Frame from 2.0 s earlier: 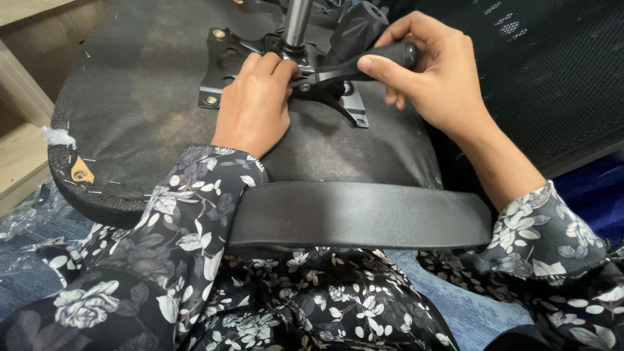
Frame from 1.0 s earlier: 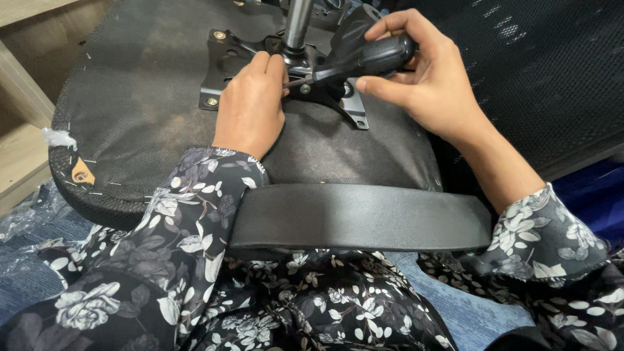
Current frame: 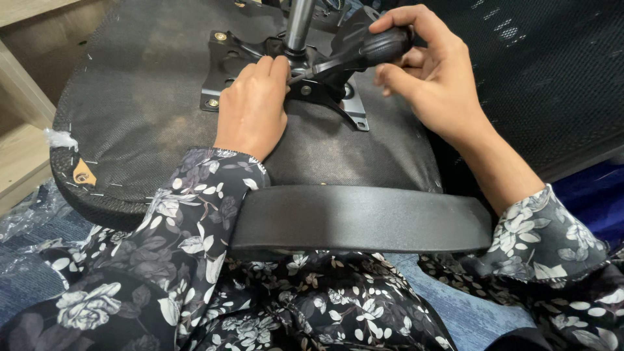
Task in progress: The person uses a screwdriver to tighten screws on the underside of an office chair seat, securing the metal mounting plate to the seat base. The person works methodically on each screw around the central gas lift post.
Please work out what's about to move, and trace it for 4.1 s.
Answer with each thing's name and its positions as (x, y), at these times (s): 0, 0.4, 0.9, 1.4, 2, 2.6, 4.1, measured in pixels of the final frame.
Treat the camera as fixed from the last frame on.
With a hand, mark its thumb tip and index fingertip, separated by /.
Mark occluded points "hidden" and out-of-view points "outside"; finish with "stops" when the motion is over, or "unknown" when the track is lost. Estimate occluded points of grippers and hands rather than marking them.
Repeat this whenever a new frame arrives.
black-handled screwdriver: (351, 60) (351, 72) (351, 75) (353, 71) (352, 74) (353, 77) (348, 66)
left hand: (282, 87)/(281, 78) (281, 88)/(284, 83) (286, 91)/(286, 73) (287, 90)/(288, 82) (289, 89)/(284, 82) (298, 97)/(291, 82) (291, 86)/(285, 80)
right hand: (380, 74)/(379, 30) (370, 60)/(381, 59) (374, 82)/(376, 52) (372, 57)/(377, 55) (374, 65)/(385, 56) (375, 60)/(383, 60) (372, 70)/(370, 35)

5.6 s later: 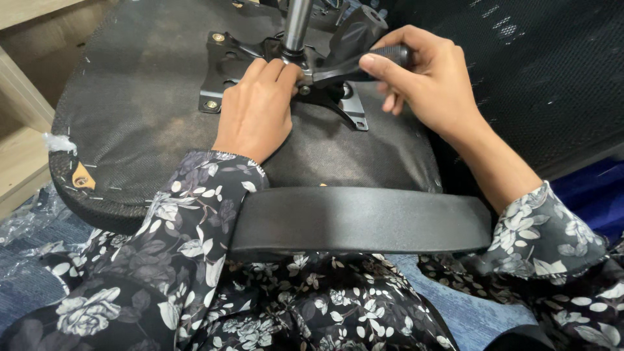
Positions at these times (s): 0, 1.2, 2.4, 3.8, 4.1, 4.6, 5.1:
black-handled screwdriver: (352, 68) (350, 86) (348, 90) (345, 88) (343, 92) (342, 92) (346, 80)
left hand: (292, 90)/(296, 77) (282, 100)/(297, 86) (291, 102)/(290, 87) (276, 107)/(282, 94) (287, 103)/(278, 95) (285, 103)/(279, 93) (288, 95)/(279, 94)
right hand: (369, 62)/(373, 58) (350, 106)/(363, 66) (356, 98)/(369, 81) (369, 95)/(371, 72) (368, 79)/(371, 86) (366, 105)/(373, 84) (367, 88)/(371, 63)

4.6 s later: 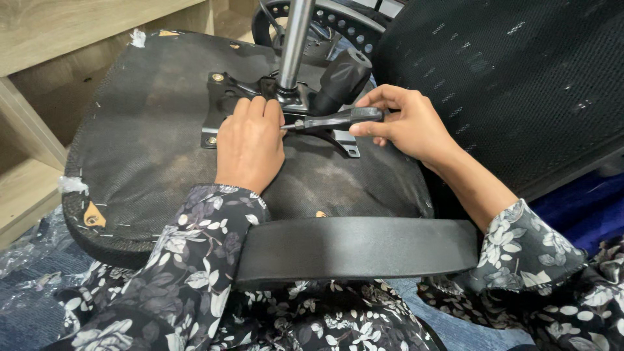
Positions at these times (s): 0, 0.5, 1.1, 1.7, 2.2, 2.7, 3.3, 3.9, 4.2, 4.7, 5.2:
black-handled screwdriver: (333, 121) (337, 111) (339, 123) (340, 117) (340, 116) (338, 116) (340, 101) (336, 102) (338, 108) (340, 106) (338, 103)
left hand: (282, 132)/(276, 124) (284, 126)/(276, 125) (282, 131)/(282, 129) (277, 128)/(282, 119) (272, 130)/(284, 118) (279, 130)/(285, 114) (283, 124)/(286, 113) (276, 122)/(281, 113) (280, 123)/(282, 121) (281, 125)/(286, 118) (272, 129)/(282, 113)
right hand: (356, 133)/(361, 113) (355, 118)/(358, 95) (347, 135)/(354, 108) (355, 132)/(355, 104) (358, 107)/(360, 110) (361, 97)/(365, 98) (359, 104)/(365, 95) (359, 114)/(357, 79) (364, 91)/(364, 98) (363, 94)/(367, 99) (362, 106)/(357, 81)

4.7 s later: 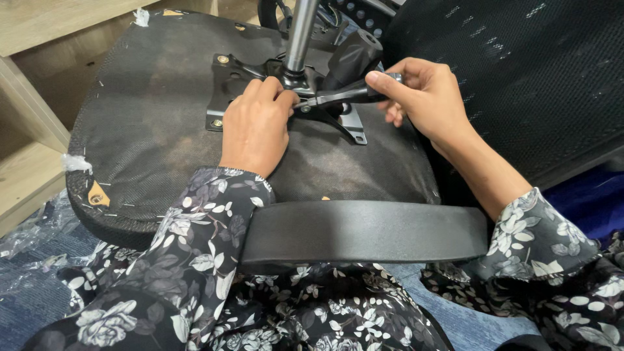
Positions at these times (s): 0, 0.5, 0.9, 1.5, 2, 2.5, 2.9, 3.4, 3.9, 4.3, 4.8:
black-handled screwdriver: (348, 92) (347, 88) (352, 90) (291, 47) (293, 44) (296, 48) (295, 49) (301, 57) (299, 54) stops
left hand: (287, 110)/(292, 103) (277, 115)/(288, 98) (285, 118)/(296, 98) (238, 97)/(234, 74) (233, 97)/(243, 85) (238, 97)/(240, 89) (237, 98)/(233, 95) (235, 98)/(236, 90) stops
right hand: (373, 79)/(377, 84) (371, 91)/(367, 65) (384, 66)/(383, 77) (331, 25)/outside (339, 23)/outside (335, 40)/(328, 12) (330, 45)/(326, 4) (329, 37)/(338, 4) (343, 16)/(348, 15) (334, 33)/outside (345, 28)/outside

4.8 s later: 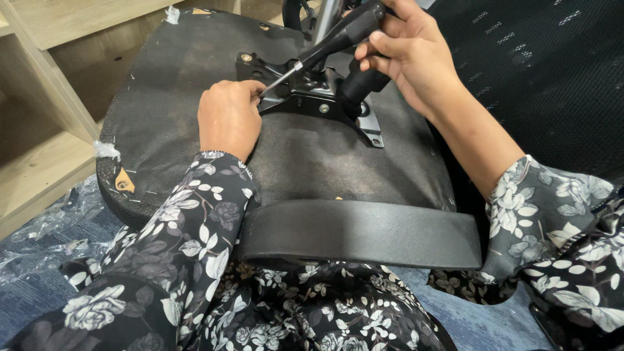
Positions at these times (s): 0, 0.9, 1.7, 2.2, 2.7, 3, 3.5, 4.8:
black-handled screwdriver: (323, 52) (325, 62) (320, 66) stops
left hand: (257, 94)/(262, 88) (255, 95)/(263, 89) (251, 100)/(259, 94) (250, 101)/(256, 95) (251, 102)/(257, 95) (242, 109)/(258, 93) (240, 109)/(257, 90) (245, 104)/(257, 90)
right hand: (373, 32)/outside (365, 53)/outside (365, 57)/(355, 23) (364, 64)/(359, 13) (358, 67)/(348, 31) (358, 44)/(352, 30) (360, 43)/(362, 9) (350, 43)/(352, 30)

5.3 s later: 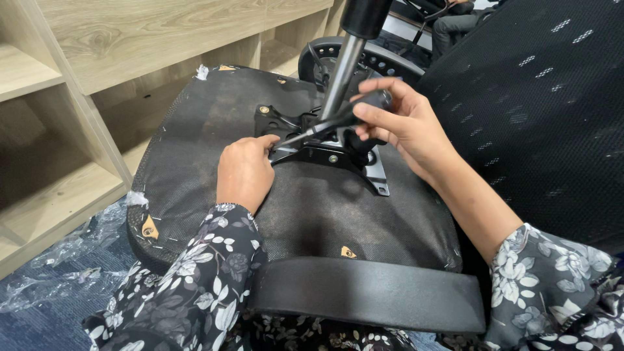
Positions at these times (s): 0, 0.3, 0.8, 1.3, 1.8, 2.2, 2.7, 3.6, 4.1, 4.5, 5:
right hand: (360, 110)/(359, 90) (364, 111)/(361, 86) (369, 108)/(366, 81) (373, 104)/(362, 83) (366, 119)/(357, 84) (374, 104)/(371, 89) (372, 103)/(374, 99) (367, 116)/(372, 89) (368, 118)/(369, 84) (369, 108)/(372, 98) (365, 110)/(371, 114)

